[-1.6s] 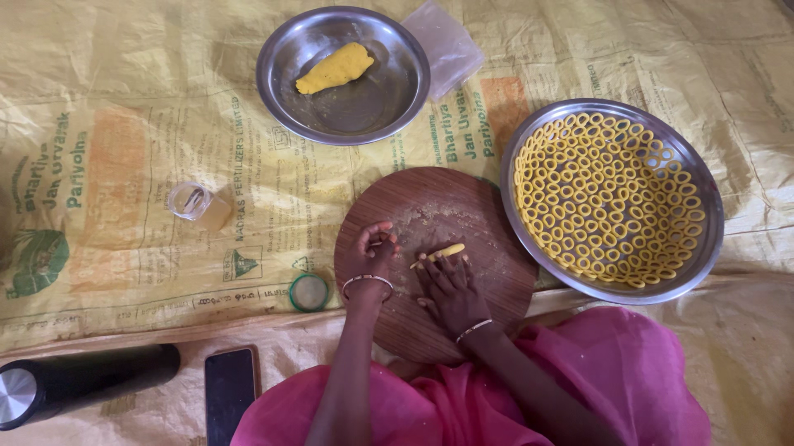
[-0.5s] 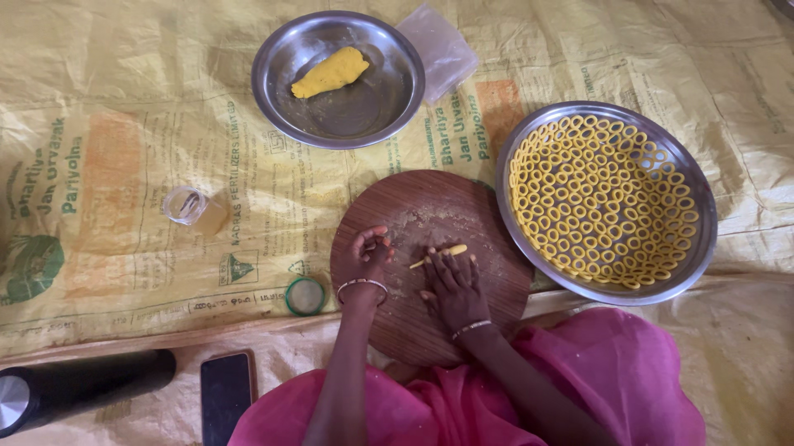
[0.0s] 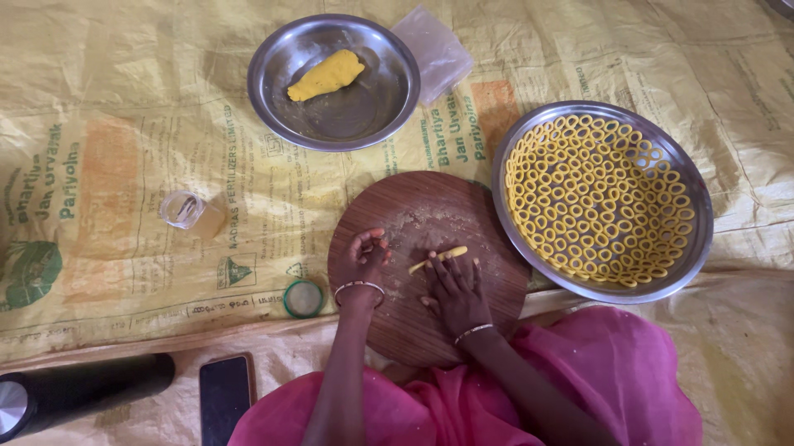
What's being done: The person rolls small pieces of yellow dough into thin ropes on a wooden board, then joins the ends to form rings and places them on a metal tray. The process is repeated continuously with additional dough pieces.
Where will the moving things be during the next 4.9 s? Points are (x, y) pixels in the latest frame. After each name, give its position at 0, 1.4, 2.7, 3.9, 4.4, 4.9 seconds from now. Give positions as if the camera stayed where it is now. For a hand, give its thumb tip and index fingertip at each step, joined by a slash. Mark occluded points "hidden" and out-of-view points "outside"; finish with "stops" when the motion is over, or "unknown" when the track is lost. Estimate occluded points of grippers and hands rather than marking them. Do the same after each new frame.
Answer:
yellow dough rope: (442, 255) (437, 242) (447, 257) (438, 239) (443, 238) (448, 240)
right hand: (421, 294)/(427, 258) (416, 265)/(426, 229) (433, 292)/(443, 254) (430, 258)/(439, 225) (430, 251)/(445, 219) (436, 257)/(450, 223)

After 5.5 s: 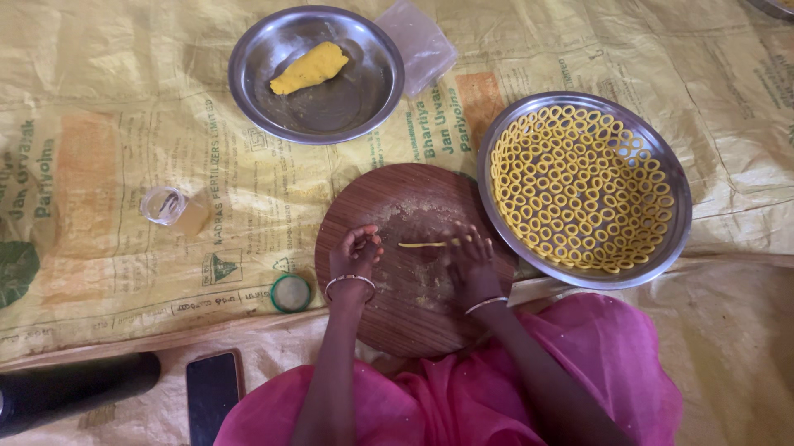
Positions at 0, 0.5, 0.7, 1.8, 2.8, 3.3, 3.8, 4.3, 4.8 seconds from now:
yellow dough rope: (438, 244) (440, 242) (441, 245) (440, 246) (454, 242) (449, 243) (457, 247) (462, 248) (463, 246)
left hand: (376, 238)/(375, 229) (377, 237)/(375, 228) (378, 237)/(377, 228) (380, 238)/(378, 227) (377, 240)/(377, 235) (409, 251)/(419, 257) (425, 256)/(423, 255) (422, 258)/(424, 255) (429, 258)/(426, 255)
right hand: (452, 264)/(447, 232) (409, 269)/(415, 235) (413, 279)/(419, 247) (401, 289)/(407, 254) (398, 255)/(403, 247) (435, 265)/(435, 259) (443, 259)/(441, 257) stops

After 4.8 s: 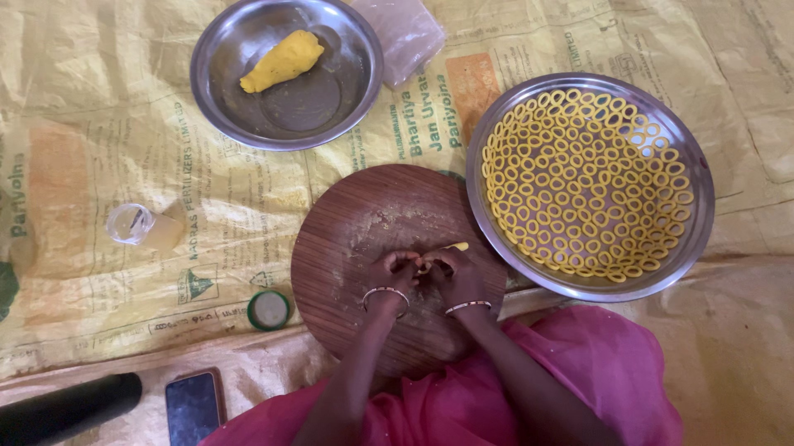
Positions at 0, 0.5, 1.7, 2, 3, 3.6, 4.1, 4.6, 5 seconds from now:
yellow dough ring: (423, 265) hidden (410, 254) (413, 257) (418, 258) (414, 251) (408, 244) (411, 246) (414, 248)
left hand: (419, 259)/(417, 255) (420, 265)/(414, 251) (399, 251)/(404, 245) (406, 254)/(405, 247) (409, 253)/(410, 239) (406, 251)/(405, 238) (401, 248)/(398, 239) (407, 251)/(404, 241) (406, 251)/(408, 244)
right hand: (432, 267)/(428, 255) (435, 265)/(424, 247) (422, 253)/(417, 244) (422, 252)/(415, 244) (428, 248)/(415, 246) (432, 244)/(419, 236) (419, 254)/(413, 247) (424, 254)/(418, 245) (428, 248)/(422, 243)

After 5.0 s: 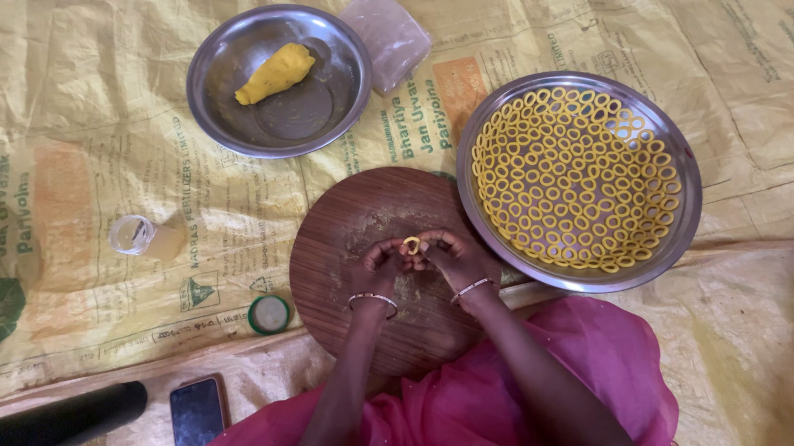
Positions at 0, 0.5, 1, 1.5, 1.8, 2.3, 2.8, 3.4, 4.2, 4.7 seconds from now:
yellow dough rope: (448, 244) (448, 244) (448, 244) (448, 244) (448, 244) (448, 244) (448, 244) (448, 244) (448, 244) (413, 257)
yellow dough ring: (411, 245) (411, 245) (409, 242) (410, 239) (443, 208) (502, 189) (494, 188) (495, 189) hidden hidden
left hand: (403, 249)/(405, 242) (402, 248)/(402, 237) (410, 252)/(402, 233) (404, 251)/(401, 235) (399, 250)/(393, 233) (401, 256)/(397, 242) (404, 258)/(398, 243) (404, 258)/(398, 242) (396, 254)/(391, 243) (352, 253)/(347, 239)
right hand: (424, 245)/(418, 240) (425, 243)/(417, 240) (424, 244)/(416, 241) (420, 244)/(417, 236) (453, 217)/(451, 206) (492, 187)/(494, 181) (490, 191)/(488, 185) (492, 190)/(491, 186) (459, 216)/(450, 208) (435, 257)/(423, 242)

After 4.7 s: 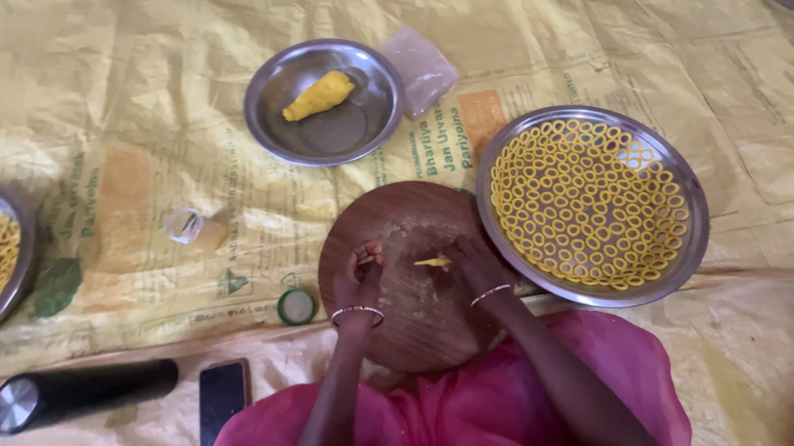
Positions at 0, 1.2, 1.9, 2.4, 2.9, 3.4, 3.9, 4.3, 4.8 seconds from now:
yellow dough rope: (435, 261) (414, 267) (414, 268) (418, 252) (418, 248) (414, 247) (415, 248) (422, 262) (417, 245)
left hand: (379, 258)/(375, 245) (363, 251)/(364, 242) (368, 251)/(370, 239) stops
right hand: (454, 269)/(443, 254) (399, 310)/(406, 270) (421, 286)/(422, 257) (400, 278)/(408, 242) (397, 265)/(409, 231) (401, 260)/(413, 225) (405, 266)/(414, 230) (431, 284)/(435, 256) (405, 261)/(417, 224)

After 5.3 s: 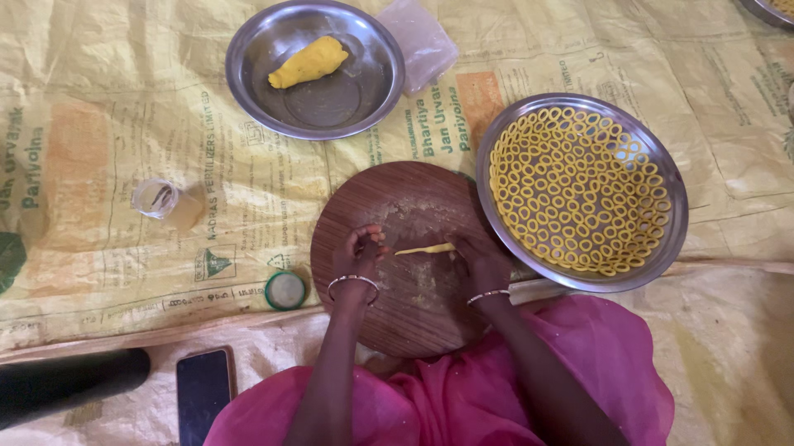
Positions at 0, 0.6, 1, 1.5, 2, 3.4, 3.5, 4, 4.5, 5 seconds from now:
yellow dough rope: (427, 249) (424, 264) (411, 256) (412, 268) hidden (415, 258) (420, 247) (415, 254) stops
right hand: (453, 257)/(448, 239) (440, 275)/(431, 250) (403, 266)/(411, 223) (399, 291)/(410, 246) (388, 272)/(394, 231) (385, 292)/(394, 256) (381, 268)/(390, 235) (387, 291)/(392, 254) (392, 297)/(396, 259) (393, 295)/(399, 257)

